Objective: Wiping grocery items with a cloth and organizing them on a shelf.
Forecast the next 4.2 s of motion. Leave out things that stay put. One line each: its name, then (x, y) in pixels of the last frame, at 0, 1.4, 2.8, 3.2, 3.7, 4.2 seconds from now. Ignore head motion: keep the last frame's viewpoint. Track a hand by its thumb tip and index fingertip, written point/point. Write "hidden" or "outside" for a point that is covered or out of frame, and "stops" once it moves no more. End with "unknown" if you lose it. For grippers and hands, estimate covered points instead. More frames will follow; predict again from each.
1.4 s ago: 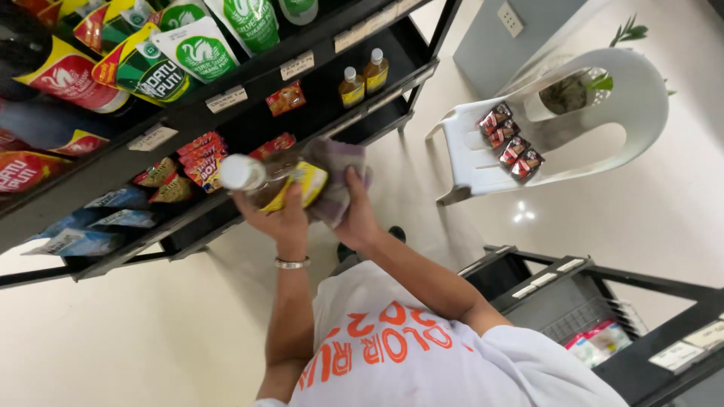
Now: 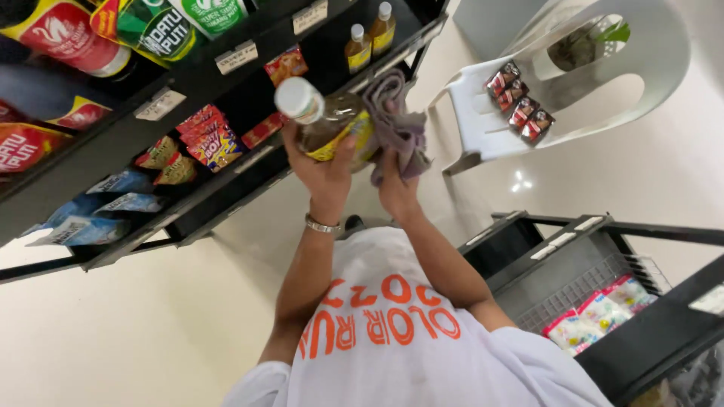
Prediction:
yellow-label bottle with white cap: (330, 127) (353, 59) outside outside outside outside
yellow-label bottle with white cap: (382, 29) (382, 29) (382, 29) (382, 29) (382, 29) outside
purple and gray cloth: (394, 124) (396, 72) outside outside outside outside
left hand: (361, 145)/(308, 119) (370, 77)/(334, 70) outside outside outside (329, 8)/outside
right hand: (387, 142)/(378, 137) (403, 91)/(395, 75) outside outside outside outside

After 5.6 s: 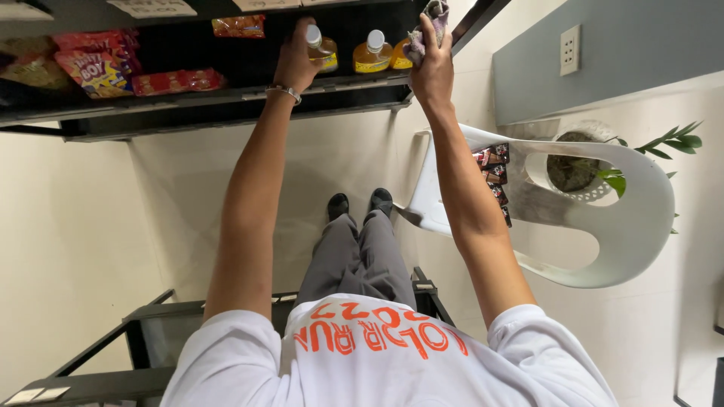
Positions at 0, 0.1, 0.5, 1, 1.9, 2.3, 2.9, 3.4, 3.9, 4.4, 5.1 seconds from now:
yellow-label bottle with white cap: (320, 52) (325, 53) (337, 59) (377, 61) (298, 124) stops
purple and gray cloth: (424, 34) (429, 36) (437, 38) (486, 75) (373, 231) (413, 242) (429, 234) (425, 225) (441, 245) (476, 311) (410, 351)
black and red sauce pouch: (492, 155) (492, 155) (492, 155) (492, 155) (492, 155) (492, 155) (492, 155) (439, 164) (453, 187) (457, 290) (388, 333)
left hand: (322, 61)/(311, 20) (323, 54)/(320, 31) (336, 60)/(334, 39) (375, 65)/(363, 19) (366, 215)/(376, 211) (415, 233)/(427, 223) (421, 197)/(426, 183) (423, 181)/(425, 167) (439, 206)/(440, 189) (447, 304)/(472, 286) (373, 340)/(399, 324)
right hand: (416, 52)/(421, 15) (419, 55)/(424, 18) (425, 59)/(432, 20) (469, 79)/(499, 59) (371, 249)/(385, 235) (405, 243)/(410, 233) (431, 231)/(432, 232) (424, 224)/(424, 226) (439, 242)/(443, 243) (453, 307)/(472, 307) (384, 343)/(409, 331)

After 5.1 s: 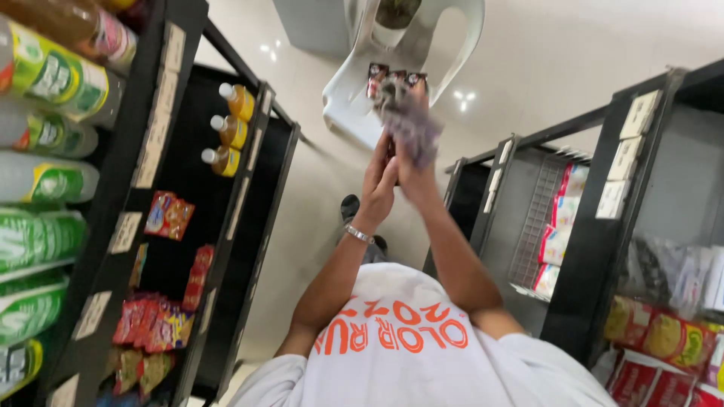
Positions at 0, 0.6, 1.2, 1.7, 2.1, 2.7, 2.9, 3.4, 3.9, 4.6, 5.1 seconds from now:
purple and gray cloth: (409, 122) (375, 110) (395, 120) (440, 122) (451, 129) (439, 145) (419, 152) (408, 164) (349, 167) (333, 219) (329, 212)
black and red sauce pouch: (390, 141) (375, 185) (368, 190) (366, 182) (371, 194) (372, 198) (372, 186) (362, 176) (353, 166) (341, 152) (305, 176)
left hand: (392, 158)/(385, 127) (364, 196)/(366, 153) (351, 201)/(361, 155) (347, 203)/(361, 164) (332, 208)/(353, 173) (325, 210)/(338, 193) (335, 212)/(322, 183) (374, 193)/(353, 151) (337, 178)/(344, 151) (305, 169)/(323, 128) (269, 180)/(303, 144)
right hand: (389, 144)/(391, 117) (375, 135)/(386, 93) (392, 134)/(399, 99) (448, 141)/(443, 121) (472, 142)/(464, 117) (468, 153)/(442, 128) (425, 179)/(406, 183) (407, 191)/(400, 177) (339, 201)/(353, 151) (328, 244)/(332, 200) (320, 223)/(327, 179)

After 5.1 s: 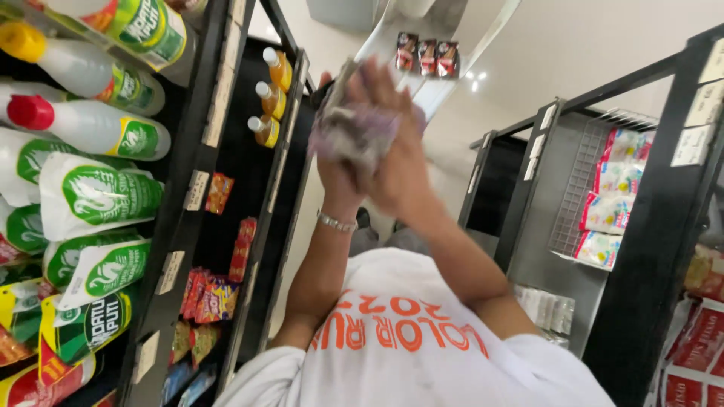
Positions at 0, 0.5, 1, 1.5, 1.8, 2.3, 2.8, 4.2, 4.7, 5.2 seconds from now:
purple and gray cloth: (355, 124) (328, 234) (340, 307) (309, 343) (351, 257) (357, 268) (446, 169) (421, 35) outside outside
black and red sauce pouch: (324, 102) (284, 190) (304, 230) (258, 281) (263, 276) (314, 276) (360, 156) outside outside outside
left hand: (288, 102)/(320, 65) (266, 186)/(267, 135) (274, 255)/(328, 230) (215, 305)/(233, 251) (234, 293)/(239, 244) (318, 276)/(305, 253) (354, 155)/(348, 121) outside outside outside
right hand: (345, 141)/(353, 83) (323, 248)/(324, 184) (328, 335)/(320, 296) (311, 372)/(300, 339) (352, 288)/(349, 266) (338, 279)/(349, 259) (443, 194)/(457, 180) (414, 42)/(421, 30) outside outside

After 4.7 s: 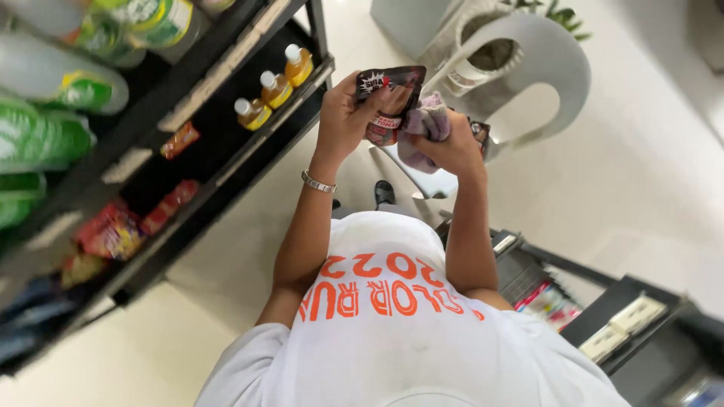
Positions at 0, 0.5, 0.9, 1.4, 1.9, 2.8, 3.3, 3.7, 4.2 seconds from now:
purple and gray cloth: (424, 132) (456, 64) (402, 58) (314, 42) (233, 19) (230, 36) (226, 33) (225, 41) (264, 31)
black and red sauce pouch: (388, 104) (415, 62) (367, 72) (297, 62) (219, 36) (215, 46) (207, 32) (212, 39) (195, 22)
left hand: (387, 96)/(385, 90) (431, 54)/(434, 40) (375, 62)/(377, 51) (283, 53)/(283, 45) (202, 28)/(201, 25) (199, 39)/(196, 29) (185, 29)/(185, 20) (197, 42)/(190, 27) (184, 16)/(154, 1)
right hand: (415, 142)/(421, 127) (443, 61)/(439, 34) (390, 56)/(389, 51) (309, 41)/(300, 31) (226, 16)/(226, 8) (218, 24)/(222, 17) (219, 24)/(219, 15) (216, 28)/(214, 17) (258, 5)/outside

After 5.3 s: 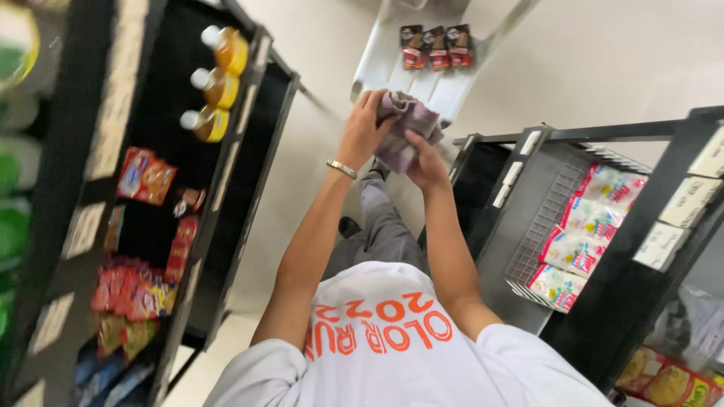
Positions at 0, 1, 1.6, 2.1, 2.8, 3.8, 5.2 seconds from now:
purple and gray cloth: (405, 130) (444, 46) (438, 57) outside outside outside outside
black and red sauce pouch: (412, 46) (423, 46) (424, 44) outside outside outside outside
left hand: (400, 117)/(388, 90) (418, 63)/(405, 62) (419, 56)/(418, 59) (434, 18)/(443, 11) (400, 24)/(419, 6) outside outside
right hand: (414, 129)/(405, 120) (440, 56)/(441, 47) (433, 45)/(435, 60) (470, 14)/outside (417, 18)/outside outside (449, 21)/outside

